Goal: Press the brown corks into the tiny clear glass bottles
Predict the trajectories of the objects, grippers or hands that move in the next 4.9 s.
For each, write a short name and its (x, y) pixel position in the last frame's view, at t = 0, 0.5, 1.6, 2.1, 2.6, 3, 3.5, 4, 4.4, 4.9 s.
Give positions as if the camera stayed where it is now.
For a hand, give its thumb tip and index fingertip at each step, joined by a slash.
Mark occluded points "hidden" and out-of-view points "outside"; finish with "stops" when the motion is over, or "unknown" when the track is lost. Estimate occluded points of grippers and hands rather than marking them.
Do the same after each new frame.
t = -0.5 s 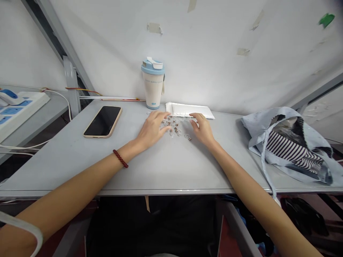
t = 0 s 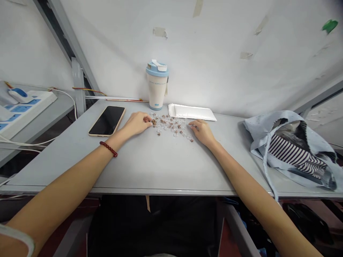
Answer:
tiny clear glass bottle: (189, 126) (192, 121) (178, 135) (179, 134) hidden hidden hidden hidden hidden hidden
small brown cork: (151, 121) (156, 122) (176, 134) hidden hidden hidden hidden hidden hidden hidden
tiny clear glass bottle: hidden hidden hidden hidden hidden hidden (183, 125) (187, 126) (185, 125) (179, 131)
small brown cork: hidden hidden hidden hidden hidden hidden hidden (156, 125) (170, 123) (177, 130)
left hand: (151, 124)/(152, 122) (156, 123)/(156, 124) (178, 135)/(176, 134) (182, 132)/(180, 140) (168, 123)/(165, 116) (145, 116)/(149, 116) (152, 123)/(155, 122) (154, 124)/(154, 125) (169, 123)/(171, 121) (176, 129)/(179, 132)
right hand: (192, 126)/(187, 126) (192, 121)/(189, 118) (176, 137)/(175, 135) (179, 135)/(176, 133) (188, 126)/(186, 118) (187, 126)/(181, 124) (184, 124)/(181, 128) (189, 127)/(189, 126) (186, 127)/(187, 124) (179, 134)/(180, 127)

